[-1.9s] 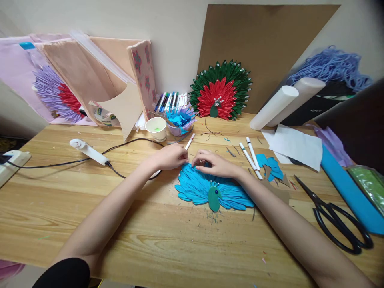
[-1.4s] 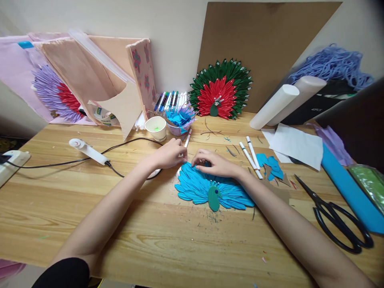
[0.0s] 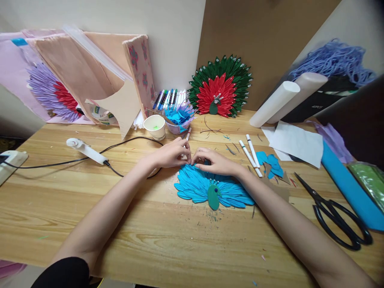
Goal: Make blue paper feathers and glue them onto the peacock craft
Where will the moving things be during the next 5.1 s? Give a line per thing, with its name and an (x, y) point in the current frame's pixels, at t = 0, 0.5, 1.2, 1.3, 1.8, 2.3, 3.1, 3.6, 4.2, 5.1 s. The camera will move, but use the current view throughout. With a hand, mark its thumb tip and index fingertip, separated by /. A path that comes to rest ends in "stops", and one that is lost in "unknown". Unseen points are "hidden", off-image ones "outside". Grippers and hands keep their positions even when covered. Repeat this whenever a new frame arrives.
left hand: (189, 163)/(190, 163) (192, 165)/(194, 166) (194, 167)/(195, 168) (194, 167)/(195, 167) (194, 168)/(194, 167) (198, 164)/(192, 162) (199, 164)/(195, 164) (198, 163)/(195, 165) (198, 159)/(196, 161) (201, 154)/(199, 156)
right hand: (197, 167)/(192, 166) (197, 167)/(195, 170) (198, 162)/(197, 167) (198, 162)/(197, 167) (199, 161)/(197, 165) (228, 158)/(223, 161) (244, 175)/(238, 175) (245, 174)/(238, 176) (245, 174)/(238, 175) (245, 177)/(239, 172)

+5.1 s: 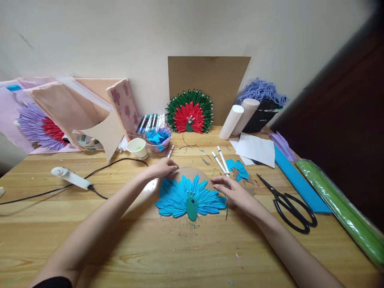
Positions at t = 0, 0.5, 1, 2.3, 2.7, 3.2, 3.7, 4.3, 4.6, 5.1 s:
blue paper peacock on cardboard base: (191, 194) (191, 196) (207, 173) (206, 175) (205, 174) (191, 177) (192, 173) (184, 171) stops
left hand: (179, 169)/(179, 171) (187, 169)/(181, 170) (184, 152)/(181, 154) (187, 156)/(187, 158) (186, 155)/(185, 157) (179, 157)/(177, 161) (195, 161)/(195, 162) (231, 162)/(233, 158) (238, 159)/(234, 160) (245, 162)/(240, 165)
right hand: (215, 184)/(211, 181) (217, 181)/(214, 180) (232, 169)/(229, 172) (231, 169)/(229, 171) (230, 170)/(228, 172) (236, 167)/(230, 168) (243, 165)/(242, 161) (252, 161)/(252, 157) (245, 160)/(245, 157) (243, 164)/(246, 161)

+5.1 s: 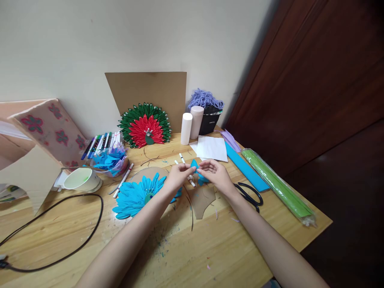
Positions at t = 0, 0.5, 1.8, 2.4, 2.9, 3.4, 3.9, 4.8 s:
right hand: (198, 170)/(201, 166) (202, 169)/(200, 165) (204, 170)/(203, 171) (204, 170)/(202, 170) (203, 175)/(198, 174) (202, 171)/(201, 172) (204, 171)/(203, 170) (202, 172)/(198, 169)

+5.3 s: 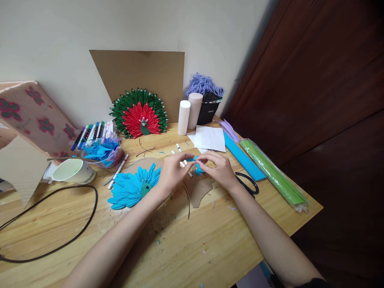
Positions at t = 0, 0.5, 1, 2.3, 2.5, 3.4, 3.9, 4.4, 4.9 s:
left hand: (195, 162)/(196, 158) (193, 164)/(193, 164) (192, 163)/(193, 162) (192, 161)/(192, 167) (192, 160)/(192, 167) (195, 166)/(199, 161) (194, 165)/(198, 163) (195, 166)/(197, 166) (189, 163)/(189, 164)

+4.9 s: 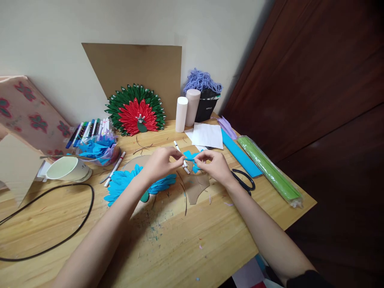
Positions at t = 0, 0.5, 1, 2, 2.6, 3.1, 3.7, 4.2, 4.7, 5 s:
small blue paper feather: (190, 158) (190, 162) (189, 163) (190, 162) (192, 160) (191, 155) (191, 159) (186, 161) (125, 195) (14, 264)
left hand: (185, 160)/(186, 161) (190, 162)/(191, 166) (188, 161)/(188, 169) (190, 164)/(192, 168) (190, 164)/(192, 167) (191, 155)/(187, 157) (190, 159)/(187, 163) (185, 159)/(185, 164) (121, 195)/(125, 199) outside/(19, 271)
right hand: (195, 161)/(195, 162) (194, 164)/(191, 163) (196, 166)/(189, 164) (193, 164)/(193, 160) (194, 162)/(193, 157) (195, 159)/(194, 156) (192, 157)/(193, 157) (188, 163)/(188, 163) (126, 198)/(134, 196) (57, 215)/(65, 215)

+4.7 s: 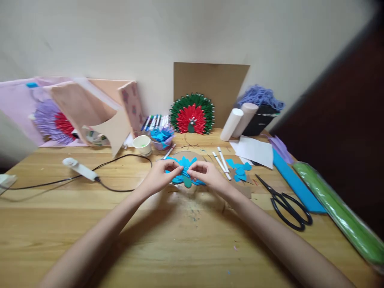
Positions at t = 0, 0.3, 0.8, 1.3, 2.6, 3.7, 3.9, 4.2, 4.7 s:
small blue paper feather: (185, 170) (120, 185) (59, 195) (55, 198) (53, 196) (57, 196) (57, 196) (55, 196) (61, 194)
white hot glue gun: (80, 169) (80, 169) (82, 171) (87, 181) (89, 182) (89, 183) (89, 183) (90, 181) (89, 167)
left hand: (184, 168)/(183, 174) (115, 185)/(120, 190) (52, 195)/(60, 196) (48, 198)/(55, 200) (47, 200)/(50, 197) (49, 200)/(54, 195) (49, 200)/(53, 195) (49, 200)/(53, 196) (58, 198)/(60, 195)
right hand: (187, 172)/(189, 174) (139, 168)/(140, 170) (80, 180)/(85, 179) (83, 190)/(86, 195) (85, 191)/(88, 195) (86, 193)/(89, 196) (86, 193)/(91, 197) (87, 190)/(92, 195) (85, 176)/(90, 173)

